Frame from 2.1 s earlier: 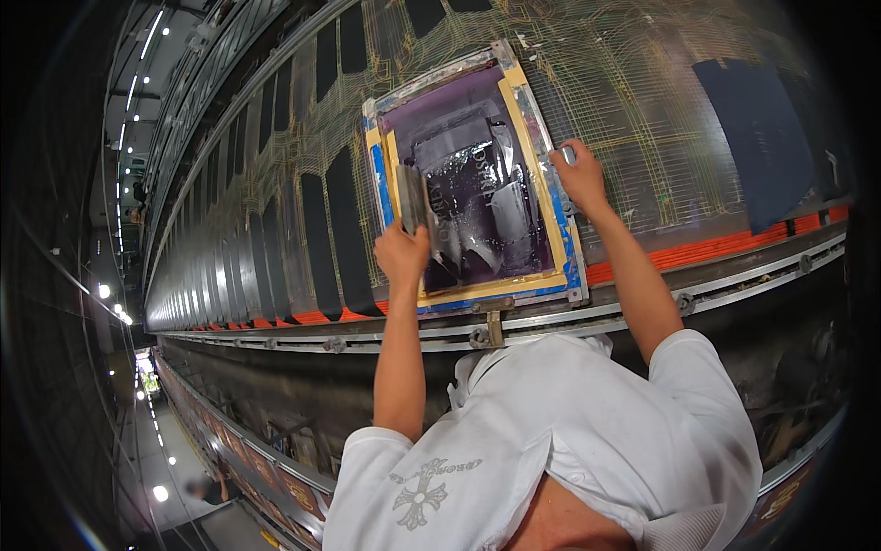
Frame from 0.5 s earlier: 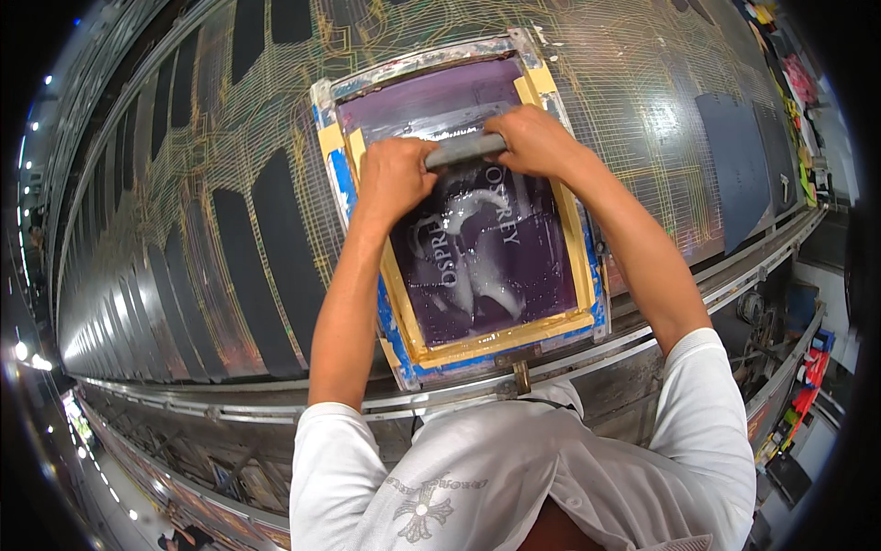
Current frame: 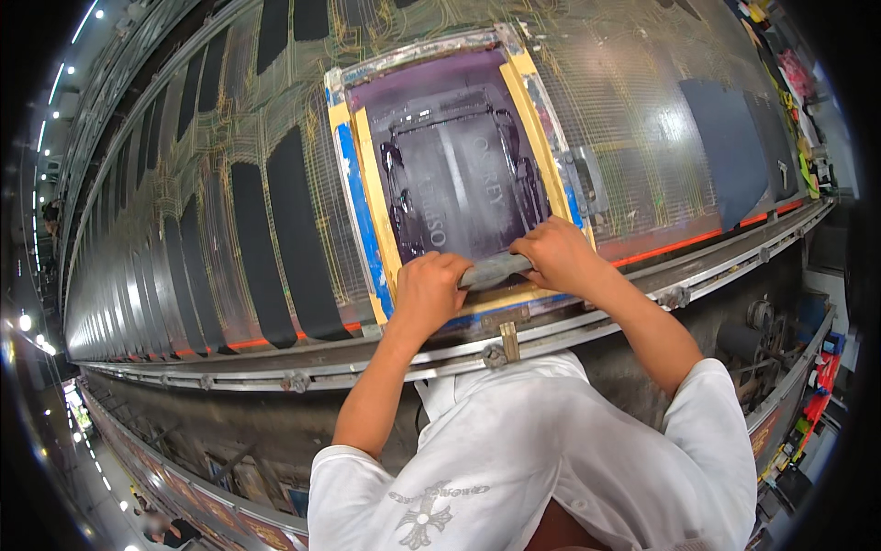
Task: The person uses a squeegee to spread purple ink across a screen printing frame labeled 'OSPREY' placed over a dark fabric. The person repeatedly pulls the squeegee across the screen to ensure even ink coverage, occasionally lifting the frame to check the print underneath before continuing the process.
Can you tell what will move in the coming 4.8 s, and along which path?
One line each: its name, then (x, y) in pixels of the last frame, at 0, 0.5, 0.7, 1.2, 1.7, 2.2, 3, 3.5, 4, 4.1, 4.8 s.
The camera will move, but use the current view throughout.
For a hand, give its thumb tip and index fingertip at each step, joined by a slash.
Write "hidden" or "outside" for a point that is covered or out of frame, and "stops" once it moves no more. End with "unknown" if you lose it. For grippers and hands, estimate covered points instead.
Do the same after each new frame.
screen printing frame with purple OSPREY mesh: (454, 179) (454, 179) (454, 179) (454, 179) (454, 179) (454, 179) (311, 225) (293, 236) stops
grey-handled squeegee: (489, 271) (446, 115) (458, 179) (491, 276) (444, 115) (484, 279) (332, 305) (314, 342) (277, 222) (268, 206) (286, 275)
left hand: (455, 284)/(467, 262) (422, 132)/(422, 117) (434, 198)/(441, 180) (451, 289)/(466, 266) (417, 127)/(421, 114) (450, 305)/(462, 272) (310, 326)/(308, 307) (291, 355)/(291, 334) (253, 237)/(256, 223) (252, 220)/(254, 209) (265, 285)/(267, 269)
right hand: (526, 265)/(525, 251) (475, 120)/(473, 104) (502, 185)/(491, 168) (533, 267)/(526, 252) (481, 117)/(478, 105) (526, 239)/(523, 211) (426, 169)/(433, 169) (387, 193)/(399, 191) (288, 208)/(303, 176) (282, 209)/(295, 183) (319, 270)/(313, 257)

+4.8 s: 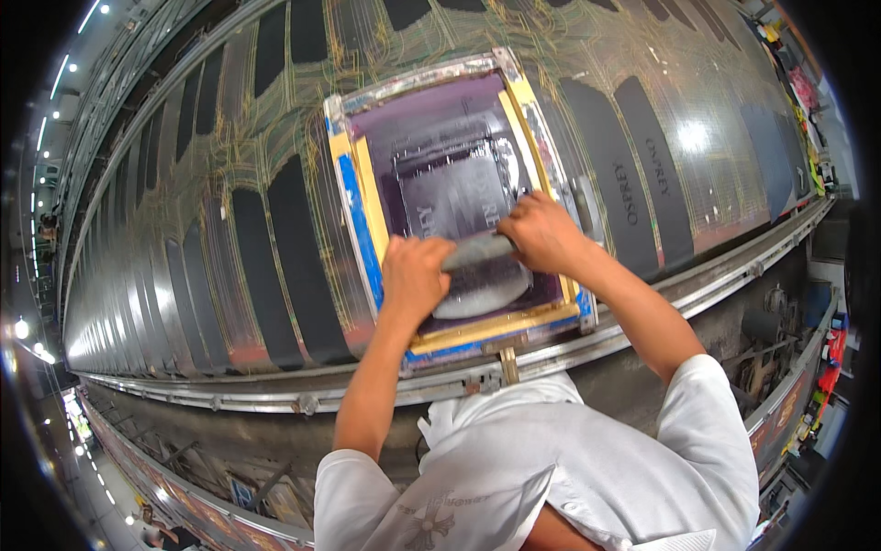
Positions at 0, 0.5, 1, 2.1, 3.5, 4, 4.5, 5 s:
screen printing frame with purple OSPREY mesh: (454, 204) (454, 204) (454, 204) (452, 211) (426, 209) (441, 220) (466, 213) (503, 211)
grey-handled squeegee: (474, 252) (443, 145) (488, 298) (499, 293) (428, 364) (441, 358) (510, 324) (513, 324)
left hand: (440, 266)/(450, 245) (423, 165)/(425, 150) (451, 329)/(463, 303) (463, 326)/(471, 299) (405, 374)/(411, 349) (410, 376)/(424, 346) (486, 357)/(495, 330) (508, 362)/(523, 340)
right hand: (514, 247)/(511, 232) (478, 153)/(479, 138) (539, 231)/(550, 208) (567, 174)/(567, 181) (557, 190)/(563, 187) (556, 192)/(564, 188) (603, 192)/(602, 186) (644, 174)/(646, 174)

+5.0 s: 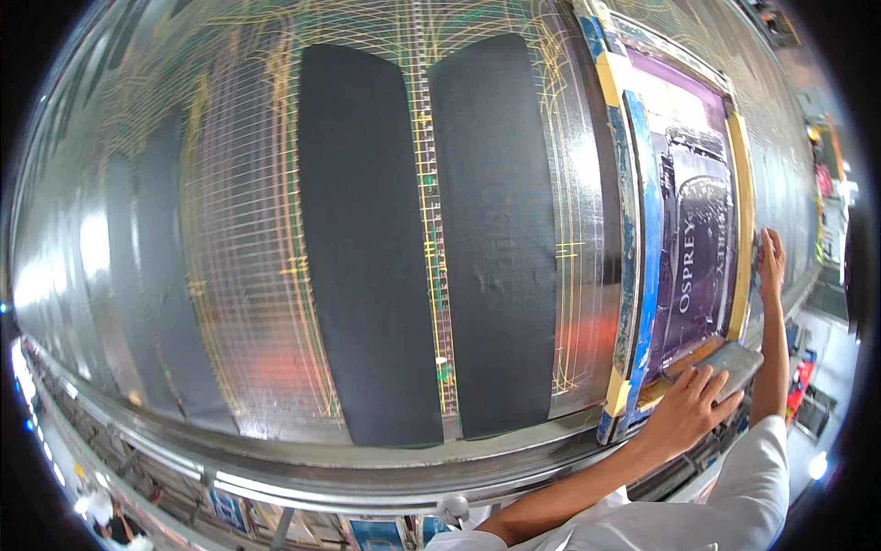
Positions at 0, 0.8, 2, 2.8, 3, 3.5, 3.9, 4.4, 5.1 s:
screen printing frame with purple OSPREY mesh: (686, 234) (695, 257) (694, 232) (684, 206) (672, 206) (655, 213) (656, 214) (663, 222) (700, 236)
grey-handled squeegee: (721, 371) (718, 372) (713, 373) (711, 372) (717, 364) (702, 352) (695, 349) (699, 351) (700, 173)
left hand: (713, 409)/(736, 388) (717, 417)/(735, 395) (723, 414)/(728, 392) (712, 396)/(714, 381) (706, 384)/(705, 372) (683, 366)/(680, 361) (677, 360)/(671, 357) (671, 370)/(682, 354) (686, 189)/(688, 175)
right hand: (765, 233)/(761, 231) (769, 233)/(764, 232) (770, 231)/(766, 227) (762, 224)/(756, 223) (753, 217)/(746, 218) (731, 215)/(727, 215) (726, 205)/(721, 201) (733, 214)/(729, 209) (715, 194)/(715, 183)

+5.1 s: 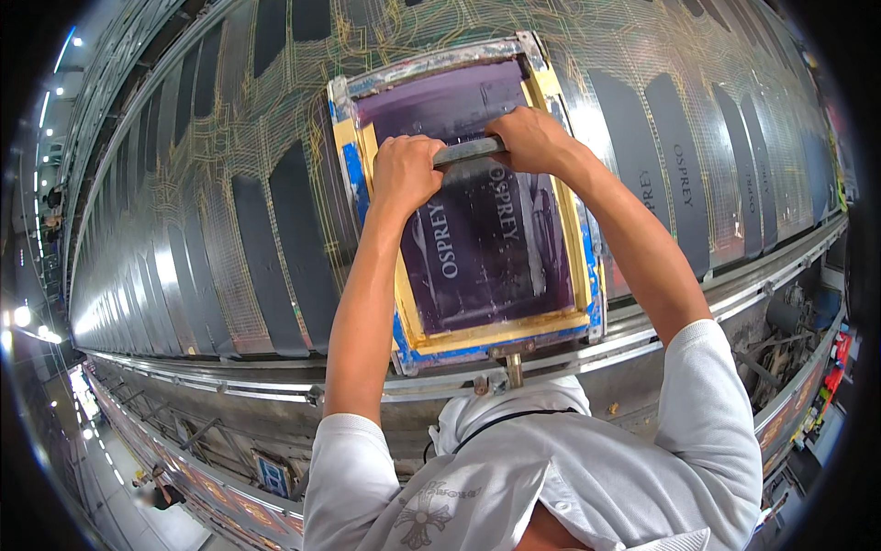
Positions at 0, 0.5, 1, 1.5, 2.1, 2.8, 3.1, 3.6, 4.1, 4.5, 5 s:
screen printing frame with purple OSPREY mesh: (468, 207) (468, 207) (468, 207) (457, 206) (450, 190) (298, 240) (318, 234) (306, 244) stops
grey-handled squeegee: (464, 152) (488, 269) (455, 134) (497, 305) (491, 292) (326, 359) (309, 307) (273, 201) (315, 335) (285, 229) (301, 243)
left hand: (440, 173)/(444, 160) (455, 280)/(466, 262) (438, 151)/(432, 145) (476, 317)/(479, 306) (455, 305)/(461, 297) (307, 372)/(308, 358) (289, 325)/(291, 307) (260, 216)/(258, 205) (293, 341)/(294, 326) (265, 243)/(266, 234) (280, 262)/(281, 251)
right hand: (501, 160)/(502, 150) (531, 265)/(522, 249) (489, 144)/(489, 130) (532, 302)/(528, 260) (584, 134)/(586, 146) (396, 198)/(408, 193) (396, 215)/(412, 211) (291, 209)/(299, 187) (345, 329)/(333, 317) (314, 229)/(310, 217) (327, 244)/(325, 235)

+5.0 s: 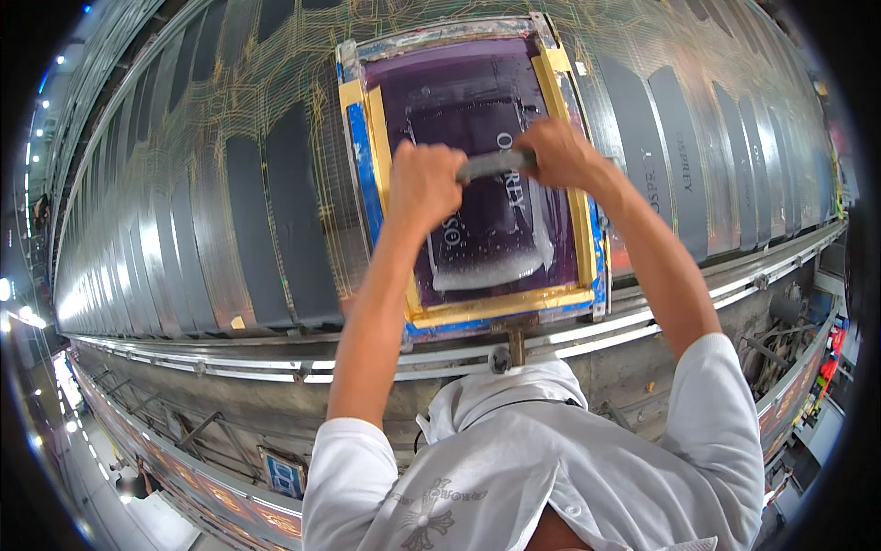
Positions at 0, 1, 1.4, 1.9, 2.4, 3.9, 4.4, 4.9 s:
screen printing frame with purple OSPREY mesh: (471, 179) (383, 179) (287, 205) (297, 209) (290, 217) (290, 217) (288, 218) (272, 204)
grey-handled squeegee: (490, 165) (410, 283) (301, 305) (284, 234) (271, 165) (298, 303) (286, 305) (247, 336)
left hand: (455, 185)/(459, 172) (378, 306)/(385, 279) (280, 332)/(281, 316) (262, 259)/(265, 238) (258, 180)/(257, 168) (280, 308)/(279, 297) (260, 325)/(263, 306) (232, 338)/(235, 318)
right hand: (523, 170)/(522, 160) (524, 142)/(530, 147) (380, 170)/(392, 170) (371, 178)/(384, 173) (289, 167)/(294, 157) (314, 312)/(310, 289) (364, 187)/(379, 178) (340, 202)/(356, 192)

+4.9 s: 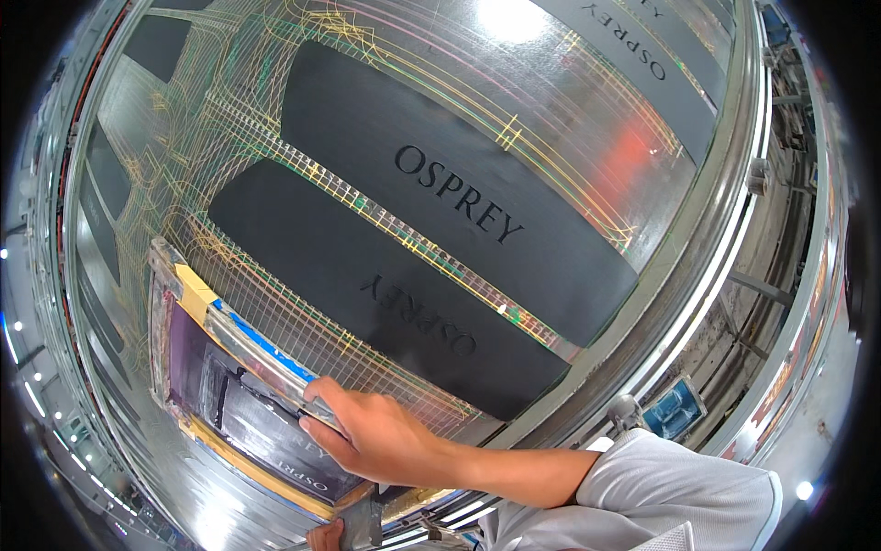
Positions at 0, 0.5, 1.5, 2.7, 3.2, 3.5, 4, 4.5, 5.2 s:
screen printing frame with purple OSPREY mesh: (268, 420) (274, 411) (280, 425) (285, 428) (285, 428) (285, 428) (285, 428) (293, 405) (250, 467)
grey-handled squeegee: (359, 522) (367, 515) (370, 488) (241, 408) (295, 446) (209, 383) (370, 482) (380, 484) (321, 528)
left hand: (349, 532)/(336, 518) (359, 534)/(346, 521) (369, 507)/(353, 499) (251, 428)/(238, 417) (294, 466)/(282, 458) (215, 405)/(206, 397) (357, 488)/(346, 482) (372, 497)/(356, 488) (326, 535)/(315, 533)
right hand: (309, 424)/(314, 395) (322, 418)/(324, 385) (327, 318)/(335, 303) (265, 401)/(256, 396) (322, 431)/(305, 428) (223, 369)/(216, 358) (381, 471)/(363, 464) (320, 304)/(347, 280) (253, 429)/(266, 421)

